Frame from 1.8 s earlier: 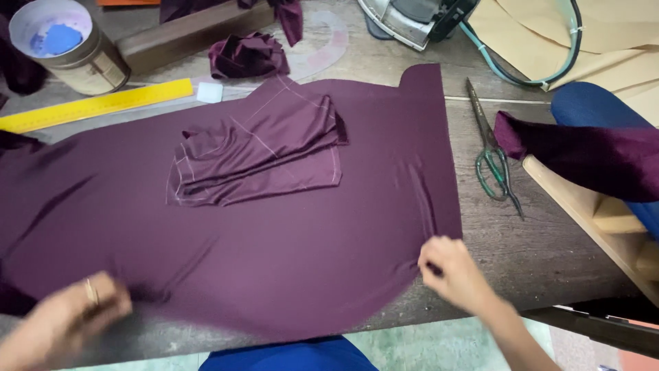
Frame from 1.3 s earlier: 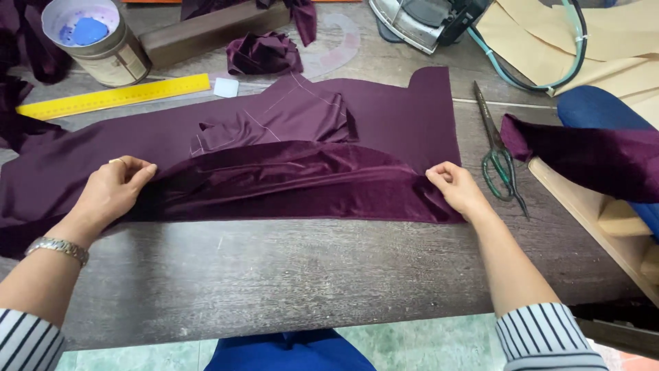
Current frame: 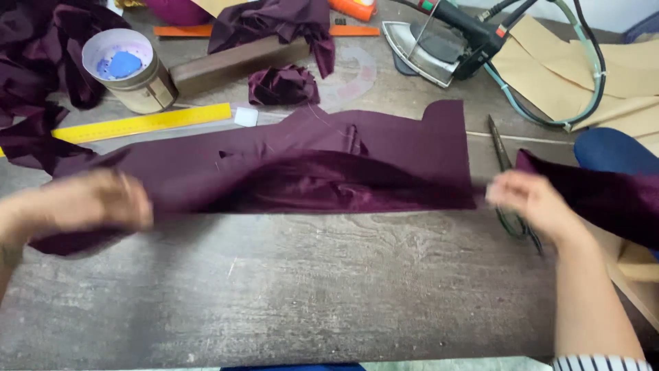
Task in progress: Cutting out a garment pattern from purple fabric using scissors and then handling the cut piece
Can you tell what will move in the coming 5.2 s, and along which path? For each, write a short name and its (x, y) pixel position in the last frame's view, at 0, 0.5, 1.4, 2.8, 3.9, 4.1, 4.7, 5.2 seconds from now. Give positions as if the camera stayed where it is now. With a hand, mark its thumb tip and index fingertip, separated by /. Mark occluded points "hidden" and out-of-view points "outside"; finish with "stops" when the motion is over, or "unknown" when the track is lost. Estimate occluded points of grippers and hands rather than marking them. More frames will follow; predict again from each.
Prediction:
large purple velvet panel: (278, 180) (269, 218) (274, 190) hidden (282, 185) (283, 188) (289, 193) (288, 201)
small chalk-marked purple fabric piece: (304, 134) (298, 157) (261, 41) stops
left hand: (143, 213)/(138, 215) (274, 188)/(271, 164) (219, 139)/(214, 131) unknown
right hand: (489, 198)/(489, 198) (456, 240)/(455, 240) (470, 174)/(470, 177) unknown

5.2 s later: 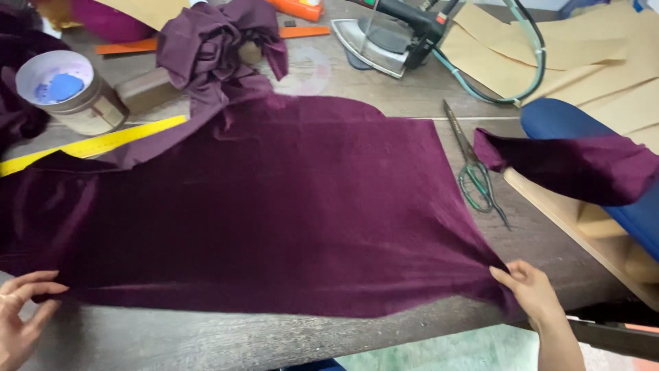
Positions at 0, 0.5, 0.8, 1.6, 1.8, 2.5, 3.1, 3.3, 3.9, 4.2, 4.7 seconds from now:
large purple velvet panel: (257, 211) (260, 231) (269, 239) (278, 209) stops
white square tailor's chalk: (196, 127) (196, 127) (196, 127) (196, 127) (196, 127) (206, 116) (211, 116) (215, 116) (200, 104) (137, 70) (48, 78)
left hand: (58, 299)/(65, 289) (59, 334)/(67, 310) (130, 246)/(133, 234) (189, 141)/(194, 123) (196, 136)/(193, 122) (203, 125)/(195, 118) (205, 123)/(199, 119) (204, 118)/(202, 118) (189, 107)/(193, 106) (129, 91)/(125, 78) (131, 122)/(135, 105)
right hand: (491, 271)/(507, 277) (496, 290)/(508, 294) (467, 226)/(472, 229) (374, 156)/(372, 156) (340, 111)/(338, 109) (284, 99)/(277, 85) (289, 98)/(268, 87) stops

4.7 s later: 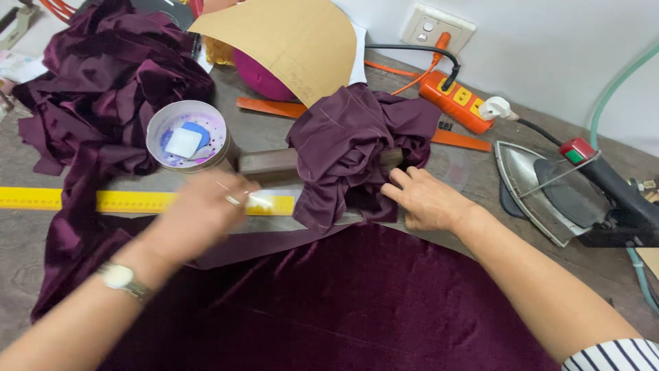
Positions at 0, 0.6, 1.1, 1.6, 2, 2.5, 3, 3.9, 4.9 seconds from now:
large purple velvet panel: (340, 309) (340, 309) (340, 309) (340, 309) (340, 309) (340, 309) (340, 309) (340, 309) (320, 328)
small chalk-marked purple fabric piece: (342, 142) (343, 134) (333, 129) stops
clear plastic French curve ruler: (451, 177) (451, 177) (451, 177) (451, 177) (446, 179) (370, 201) (386, 179) (77, 82) (99, 113)
long brown block weight: (271, 165) (270, 130) stops
small crumpled purple velvet scrap: hidden (357, 197) (332, 191) (327, 196) stops
left hand: (238, 202)/(249, 187) (312, 216)/(310, 176) (302, 185)/(301, 151) (239, 214)/(258, 194) (236, 210)/(251, 199) (239, 208)/(251, 198) (253, 219)/(263, 192) outside (142, 210)/(138, 205)
right hand: (410, 216)/(390, 194) (408, 215)/(391, 192) (407, 213)/(394, 194) (399, 212)/(377, 188) (396, 223)/(387, 193) (391, 223)/(386, 201) (493, 165)/(474, 161) unknown

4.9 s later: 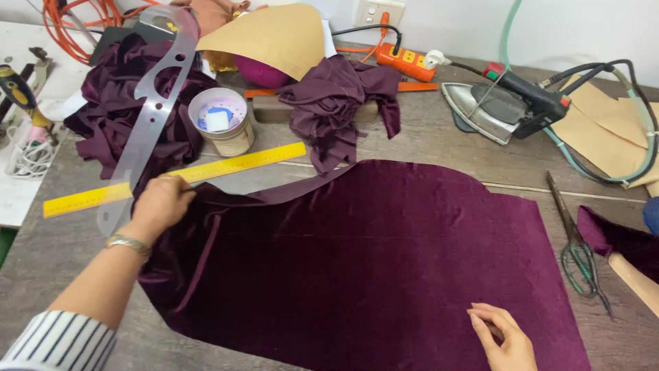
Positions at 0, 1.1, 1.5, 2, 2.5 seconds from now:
large purple velvet panel: (350, 268) (360, 260) (367, 263) stops
left hand: (193, 195)/(187, 193) (140, 215)/(131, 222) (154, 209)/(156, 212) (169, 213)/(163, 210) (49, 231)/(45, 229)
right hand: (474, 320)/(468, 315) (497, 303)/(492, 297) (495, 303)/(490, 296) (483, 302)/(476, 296) (484, 298)/(479, 293)

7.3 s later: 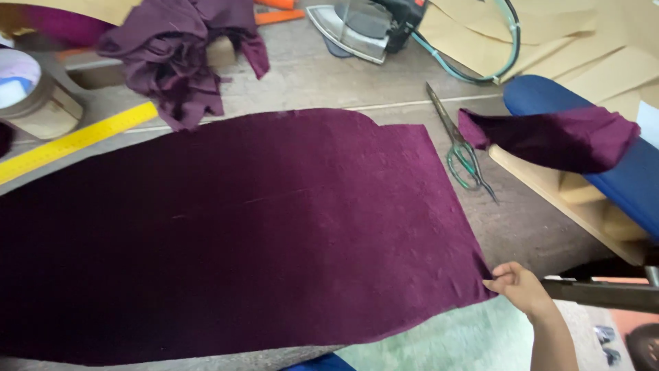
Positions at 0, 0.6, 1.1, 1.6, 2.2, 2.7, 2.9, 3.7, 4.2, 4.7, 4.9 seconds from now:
large purple velvet panel: (227, 237) (238, 239) (203, 206) stops
small chalk-marked purple fabric piece: (165, 49) (165, 49) (165, 49) (165, 49) (165, 49) (157, 36) outside (305, 234) (291, 236) stops
right hand: (485, 283)/(494, 276) (479, 255)/(481, 254) (418, 191)/(417, 185) (356, 150)/(352, 136) (350, 138)/(347, 134) (328, 129)/(323, 129) (303, 116)/(292, 118) (348, 225)/(335, 215) (339, 234)/(329, 231) (339, 232)/(331, 232) (334, 222)/(333, 211)

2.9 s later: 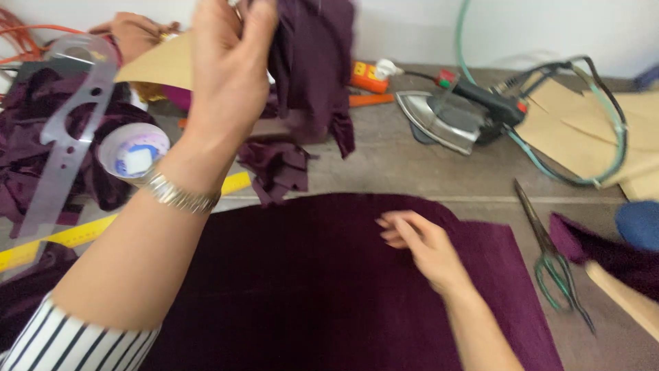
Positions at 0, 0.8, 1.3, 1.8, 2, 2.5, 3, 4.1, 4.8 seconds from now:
small chalk-marked purple fabric piece: (309, 62) (369, 328) (358, 332) (359, 330) (358, 328) (359, 330) (386, 299) (378, 292) (382, 292)
left hand: outside/(263, 10) (323, 306)/(315, 284) outside/(384, 364) (328, 323)/(327, 326) (327, 328)/(326, 332) (345, 329)/(346, 335) (351, 331)/(350, 311) (374, 358)/(367, 334) (395, 367)/(399, 337)
right hand: (397, 223)/(382, 218) (424, 340)/(408, 320) (415, 352)/(402, 342) (415, 349)/(404, 345) (410, 334)/(409, 320) outside/(371, 330) (462, 319)/(453, 314) (403, 335)/(402, 345) (410, 347)/(403, 332)

